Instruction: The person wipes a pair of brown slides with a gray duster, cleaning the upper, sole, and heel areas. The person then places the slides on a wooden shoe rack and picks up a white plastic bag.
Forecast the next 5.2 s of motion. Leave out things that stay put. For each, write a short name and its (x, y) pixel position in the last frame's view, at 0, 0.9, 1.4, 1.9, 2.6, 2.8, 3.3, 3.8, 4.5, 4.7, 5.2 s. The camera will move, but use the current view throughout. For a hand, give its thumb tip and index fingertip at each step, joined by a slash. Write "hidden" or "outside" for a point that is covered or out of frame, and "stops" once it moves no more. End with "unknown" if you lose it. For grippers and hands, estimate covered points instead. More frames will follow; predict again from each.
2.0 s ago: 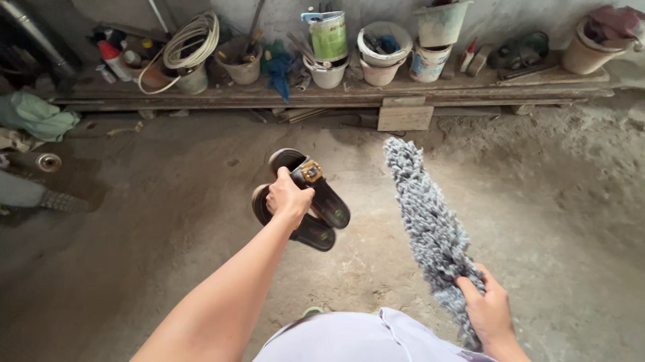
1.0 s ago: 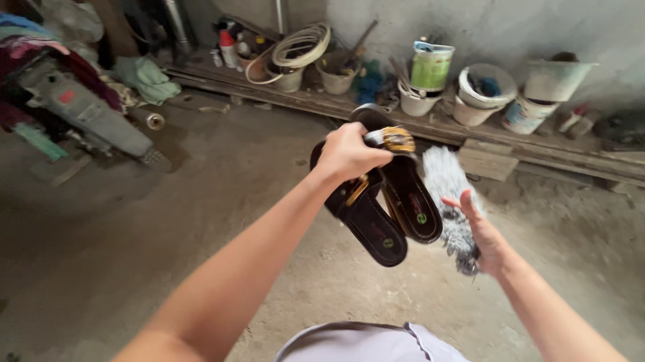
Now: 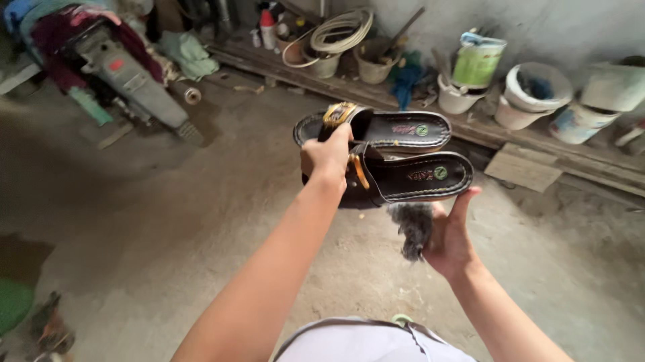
dark brown slide with ornate gold buckle: (375, 129) (409, 150) (419, 128) (436, 118) (403, 147) (404, 136) (394, 130) (390, 136) (384, 145) (391, 155) (376, 190)
dark brown slide with plain gold buckle: (393, 179) (438, 198) (450, 187) (464, 179) (458, 167) (466, 155) (457, 151) (453, 149) (438, 158) (445, 168) (428, 197)
gray fluffy duster: (412, 227) (419, 246) (425, 164) (449, 110) (482, 210) (500, 191) (498, 174) (498, 152) (478, 152) (485, 160) (466, 185)
left hand: (350, 130)/(341, 140) (399, 160)/(379, 182) (419, 162)/(359, 155) (381, 122)/(346, 106) (378, 198)/(381, 165) (396, 197)/(388, 162) (390, 170)/(377, 156) (389, 167)/(395, 167) (385, 197)/(393, 190) (392, 208)/(400, 200) (383, 240)/(391, 231)
right hand: (479, 190)/(406, 183) (449, 188)/(421, 180) (461, 184)/(429, 170) (475, 176)/(447, 164) (482, 137)/(455, 152) (526, 128)/(455, 141) (480, 182)/(481, 153) (468, 185)/(481, 152) (462, 199)/(467, 158) (468, 209)/(473, 167) (459, 234)/(457, 191)

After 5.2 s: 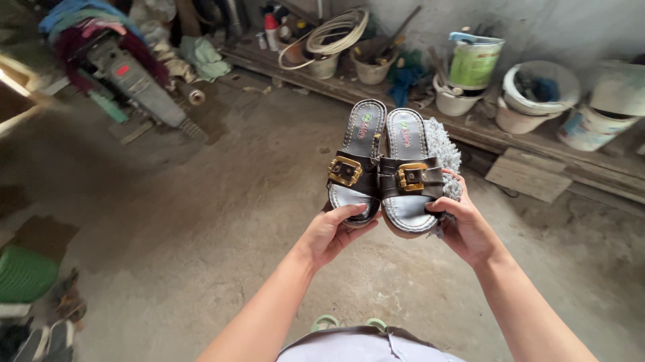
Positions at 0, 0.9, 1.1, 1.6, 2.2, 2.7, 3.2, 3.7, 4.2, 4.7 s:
dark brown slide with ornate gold buckle: (359, 161) (180, 210) (124, 229) outside outside outside outside outside outside outside
dark brown slide with plain gold buckle: (409, 171) (234, 192) (184, 204) (61, 234) outside outside outside outside outside outside
gray fluffy duster: (444, 161) (255, 170) (202, 179) (76, 202) outside outside outside outside outside outside
left hand: (361, 205)/(372, 201) (199, 250)/(209, 237) (148, 267)/(157, 249) (24, 306)/(34, 286) outside outside outside outside outside outside
right hand: (433, 205)/(438, 168) (264, 211)/(258, 179) (216, 220)/(207, 188) (103, 240)/(86, 211) outside outside outside outside outside outside

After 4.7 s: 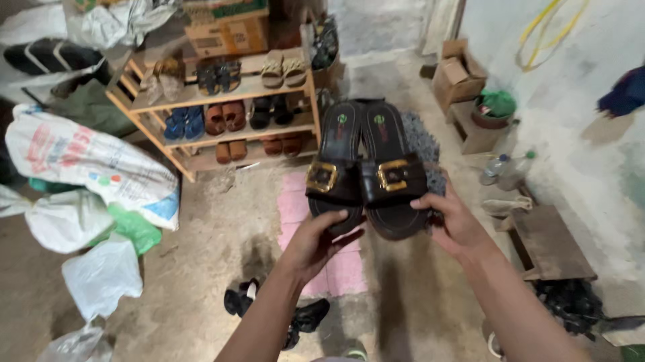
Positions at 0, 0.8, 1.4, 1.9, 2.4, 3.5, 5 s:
dark brown slide with ornate gold buckle: (336, 165) (329, 134) (336, 118) (337, 112) (335, 113) (327, 103) (309, 104)
dark brown slide with plain gold buckle: (391, 169) (371, 129) (375, 108) (376, 103) (372, 107) (368, 98) (348, 105)
gray fluffy duster: (425, 156) (400, 92) (415, 69) (422, 64) (413, 64) (414, 44) (370, 67)
left hand: (342, 220)/(351, 208) (343, 161)/(342, 152) (358, 144)/(357, 139) (355, 139)/(349, 139) (345, 143)/(347, 144) (356, 121)/(337, 120) (337, 124)/(314, 123)
right hand: (418, 209)/(415, 172) (398, 141)/(384, 116) (403, 116)/(390, 93) (403, 115)/(393, 96) (395, 124)/(391, 101) (388, 114)/(385, 89) (364, 101)/(366, 101)

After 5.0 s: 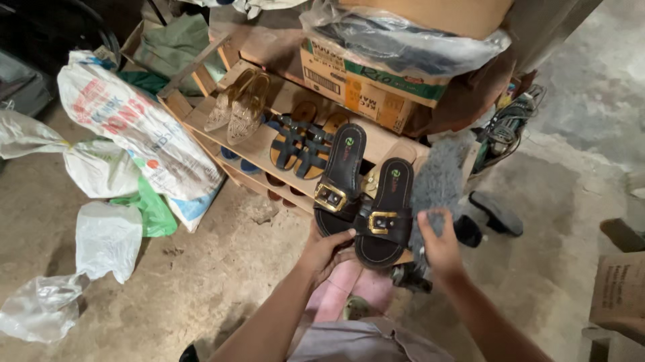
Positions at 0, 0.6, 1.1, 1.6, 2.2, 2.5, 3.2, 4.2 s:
dark brown slide with ornate gold buckle: (340, 181) (332, 165) (356, 164) (371, 188) (382, 202) (381, 215) (387, 230) (380, 204)
dark brown slide with plain gold buckle: (387, 213) (381, 199) (397, 207) (407, 239) (416, 254) (423, 267) (418, 280) (399, 235)
gray fluffy duster: (438, 196) (463, 190) (439, 208) stops
black strappy sandal with tan insole: (291, 138) (291, 138) (291, 138) (291, 138) (301, 156) (290, 158) (309, 166) (302, 166)
black strappy sandal with tan insole: (319, 148) (319, 148) (319, 148) (319, 148) (344, 176) (330, 184) (330, 186) (325, 179)
left hand: (352, 230)/(333, 205) (343, 217)/(324, 185) (358, 226)/(343, 192) (364, 239)/(360, 212) (336, 179)/(328, 187) (320, 193)/(331, 150) (313, 193)/(332, 158) (353, 236)/(368, 207)
right hand: (422, 211)/(428, 210) (427, 208)/(448, 208) (378, 193)/(396, 173) (355, 222)/(370, 209) (369, 229)/(393, 214) (368, 249)/(397, 232) (365, 263)/(388, 248) (371, 251)/(383, 244)

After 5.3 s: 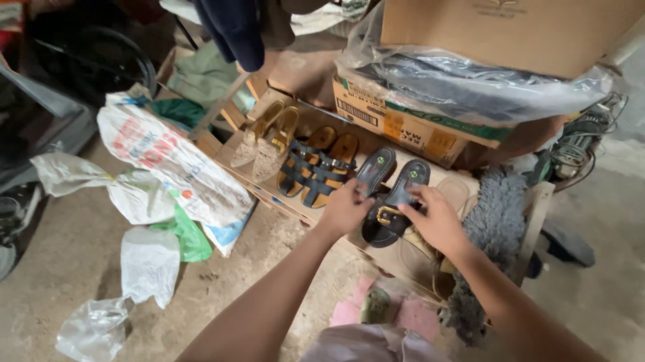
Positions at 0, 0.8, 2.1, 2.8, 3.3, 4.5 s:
dark brown slide with ornate gold buckle: (369, 181) (283, 116) stops
dark brown slide with plain gold buckle: (396, 204) (312, 129) stops
left hand: (372, 201)/(363, 189) (308, 146)/(319, 136) (237, 178)/(280, 163) (185, 189)/(227, 167) (204, 196)/(225, 166) (246, 358)/(255, 355)
right hand: (401, 205)/(409, 190) (317, 155)/(314, 144) (259, 179)/(273, 172) (224, 166)/(243, 162) (167, 219)/(183, 195) (308, 231)/(314, 225)

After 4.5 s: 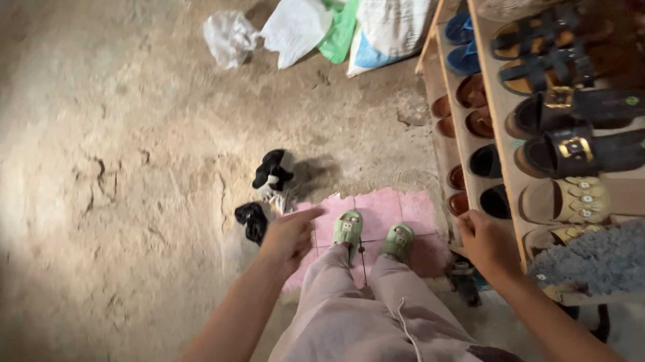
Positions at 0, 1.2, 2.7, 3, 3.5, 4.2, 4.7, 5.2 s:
white plastic bag: (296, 28) (296, 28) (296, 28) (296, 28) (296, 28) (296, 28) outside outside
left hand: (319, 211)/(323, 216) (255, 194)/(255, 194) outside outside outside outside outside outside
right hand: (457, 221)/(463, 222) (410, 143)/(412, 139) outside outside outside outside outside outside

